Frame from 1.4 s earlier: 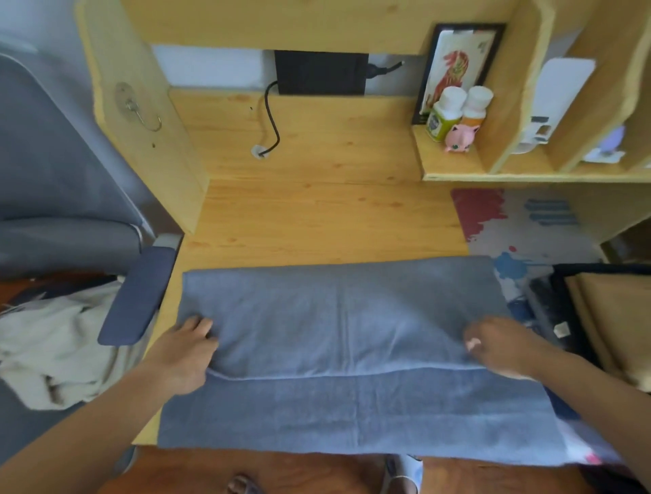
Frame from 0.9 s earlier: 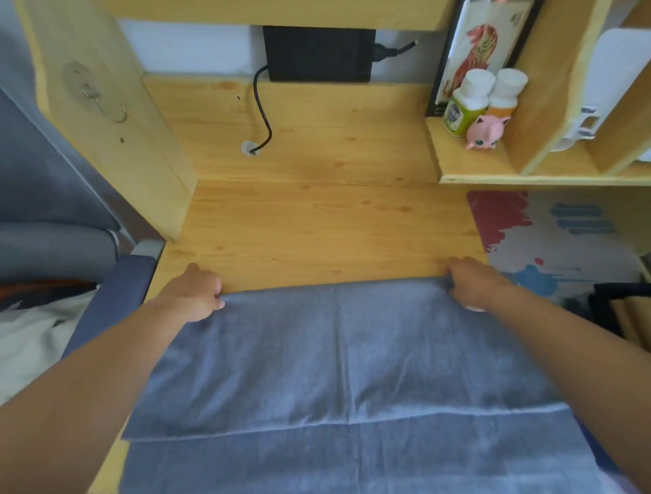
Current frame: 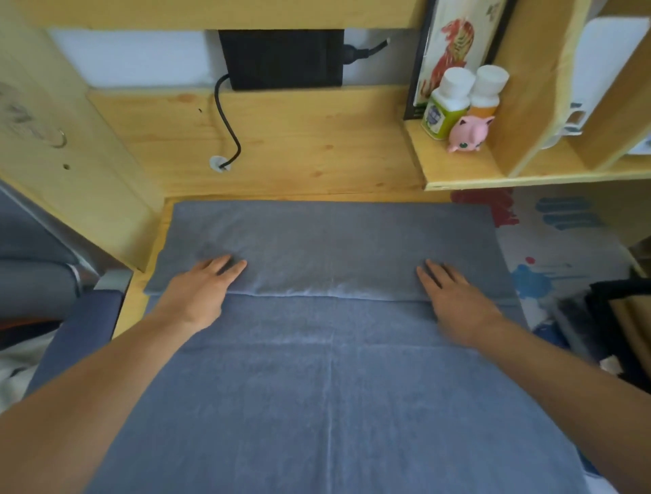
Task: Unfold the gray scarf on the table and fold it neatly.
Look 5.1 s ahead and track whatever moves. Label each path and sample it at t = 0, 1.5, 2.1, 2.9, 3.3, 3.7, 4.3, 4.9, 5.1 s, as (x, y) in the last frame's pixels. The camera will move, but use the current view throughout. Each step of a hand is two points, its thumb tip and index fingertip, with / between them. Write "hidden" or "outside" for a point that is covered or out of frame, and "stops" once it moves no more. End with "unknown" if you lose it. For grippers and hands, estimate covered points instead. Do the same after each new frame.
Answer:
gray fringed scarf: (332, 341) (328, 349) (333, 355) (330, 378) (331, 418) (335, 399) (342, 340) (347, 350) (335, 350)
left hand: (215, 295)/(240, 256) (265, 292)/(251, 266) (238, 371)/(250, 326) (103, 349)/(135, 309) outside/(100, 490) (210, 463)/(212, 405) (263, 286)/(249, 258) outside outside/(143, 476)
right hand: (445, 311)/(423, 262) (402, 285)/(415, 257) (418, 359)/(402, 321) (532, 330)/(510, 320) (598, 488)/(564, 470) (465, 432)/(456, 392) (415, 286)/(429, 259) (259, 480)/(248, 439) (184, 465)/(170, 429)

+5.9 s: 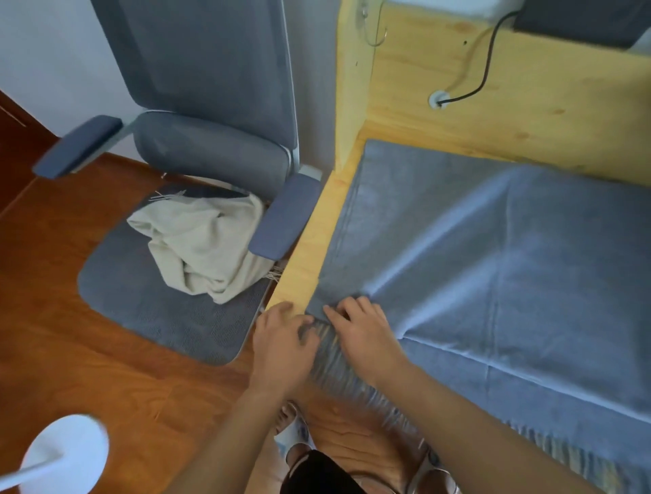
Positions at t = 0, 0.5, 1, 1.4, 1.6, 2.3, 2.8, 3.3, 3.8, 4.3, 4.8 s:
gray fringed scarf: (493, 290) (513, 299) (518, 304) (515, 308) (516, 307) (543, 311) (525, 312) (524, 319) (529, 316) (544, 323) (539, 334)
left hand: (307, 325)/(309, 320) (329, 309)/(306, 310) (333, 321)/(322, 294) (431, 413)/(444, 391) (412, 392)/(417, 368) (368, 332)/(351, 311) (354, 332)/(355, 328) (358, 336)/(364, 323) (416, 372)/(429, 331) (366, 344)/(367, 335) (437, 368)/(399, 325)
right hand: (343, 339)/(330, 308) (538, 396)/(540, 390) (584, 414)/(587, 404) outside outside outside (613, 376)/(622, 385) (623, 431)/(620, 427) outside outside outside

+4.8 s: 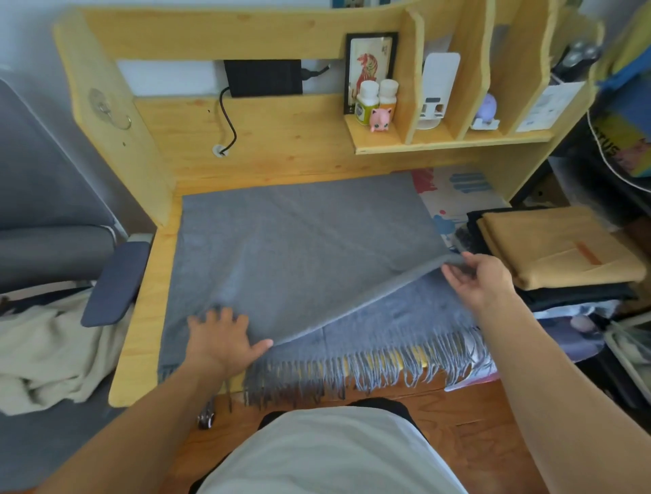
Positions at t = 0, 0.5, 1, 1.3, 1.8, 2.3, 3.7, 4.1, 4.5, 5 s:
left hand: (271, 338)/(241, 323) (179, 329)/(183, 323) (176, 397)/(191, 374) (231, 354)/(226, 328) (270, 308)/(261, 296) (281, 293)/(272, 281) (265, 254)/(255, 238) (268, 252)/(257, 237) (313, 335)/(306, 310) (189, 352)/(141, 339)
right hand: (463, 262)/(461, 253) (475, 279)/(473, 262) (472, 325)/(469, 314) (402, 313)/(402, 289) (315, 322)/(312, 299) (326, 265)/(326, 246) (377, 209)/(383, 198) (439, 313)/(451, 299) (340, 300)/(348, 280) (343, 297)/(352, 276)

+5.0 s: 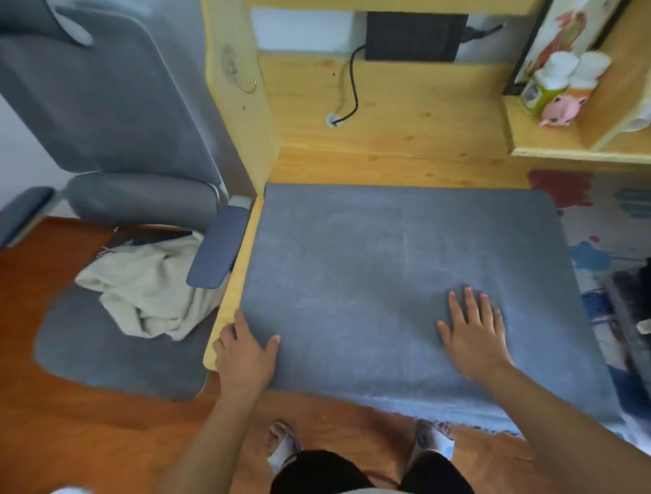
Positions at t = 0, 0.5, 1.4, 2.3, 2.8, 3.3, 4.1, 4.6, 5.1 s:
gray fringed scarf: (412, 300) (409, 303) (455, 313) (486, 311) (386, 324) (381, 318) (391, 340) (485, 204) hidden
left hand: (276, 337)/(235, 312) (254, 346)/(251, 350) (294, 248)/(296, 250) (436, 344)/(429, 338) (323, 291)/(297, 274) (315, 255)/(307, 243) (321, 283)/(279, 295) unknown
right hand: (444, 320)/(457, 296) (394, 355)/(398, 318) (410, 394)/(387, 366) (579, 389)/(588, 385) (447, 322)/(455, 330) (411, 246)/(415, 233) (459, 287)/(472, 287) outside unknown

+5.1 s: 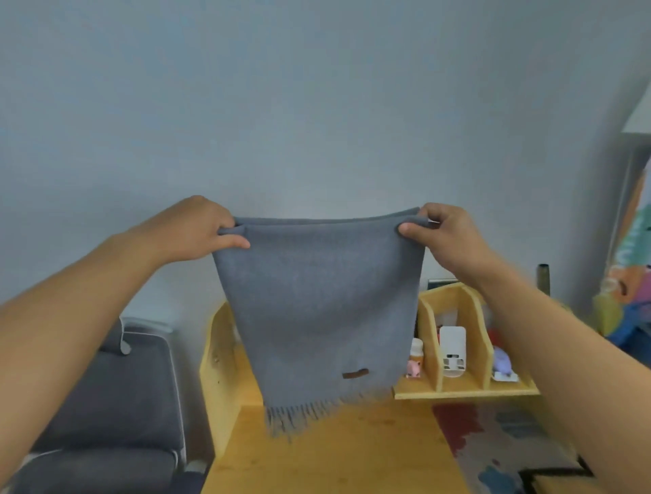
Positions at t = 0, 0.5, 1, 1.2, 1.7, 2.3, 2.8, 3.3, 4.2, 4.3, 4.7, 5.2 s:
gray fringed scarf: (323, 311) (318, 369) (303, 358) (310, 359) (322, 379) (318, 428) (325, 391) outside outside outside outside outside
left hand: (255, 239)/(209, 241) (222, 246)/(238, 247) (210, 245)/(205, 256) (215, 253)/(217, 262) (199, 306)/(235, 304) (217, 300)/(228, 308) (218, 397)/(224, 400) outside outside outside outside outside
right hand: (401, 222)/(413, 235) (393, 279)/(412, 272) (379, 261)/(393, 272) (384, 256)/(385, 248) (391, 268)/(384, 268) (378, 291)/(374, 287) (407, 381)/(397, 371) outside outside outside outside outside

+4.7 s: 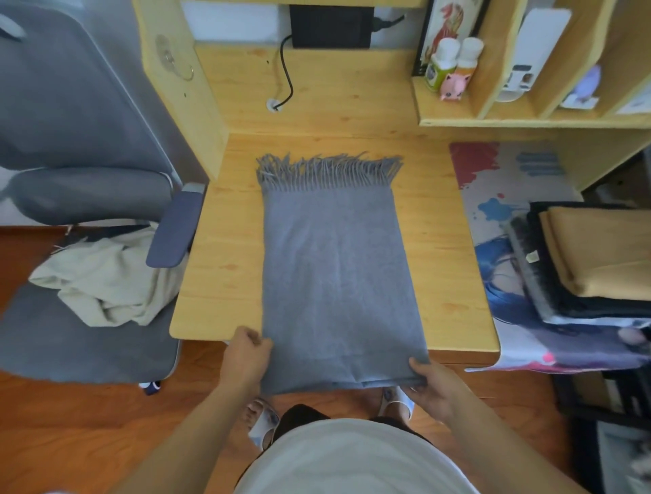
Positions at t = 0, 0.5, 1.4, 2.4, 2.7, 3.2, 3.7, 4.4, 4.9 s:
gray fringed scarf: (338, 277) (335, 262) (335, 262) (335, 271) (336, 268) (331, 244) (326, 269) (321, 256) (313, 264)
left hand: (266, 339)/(259, 337) (298, 336)/(292, 306) (322, 266)/(317, 240) (281, 363)/(261, 328) (273, 375)/(281, 335) (265, 285)/(250, 297) (276, 321)/(259, 327) (267, 261)/(267, 270) (257, 299)/(258, 307)
right hand: (406, 363)/(406, 358) (381, 303)/(378, 281) (348, 245)/(358, 222) (406, 352)/(413, 351) (423, 334)/(414, 320) (410, 279)/(411, 256) (422, 314)/(423, 313) (368, 221)/(376, 218) (368, 224)/(374, 205)

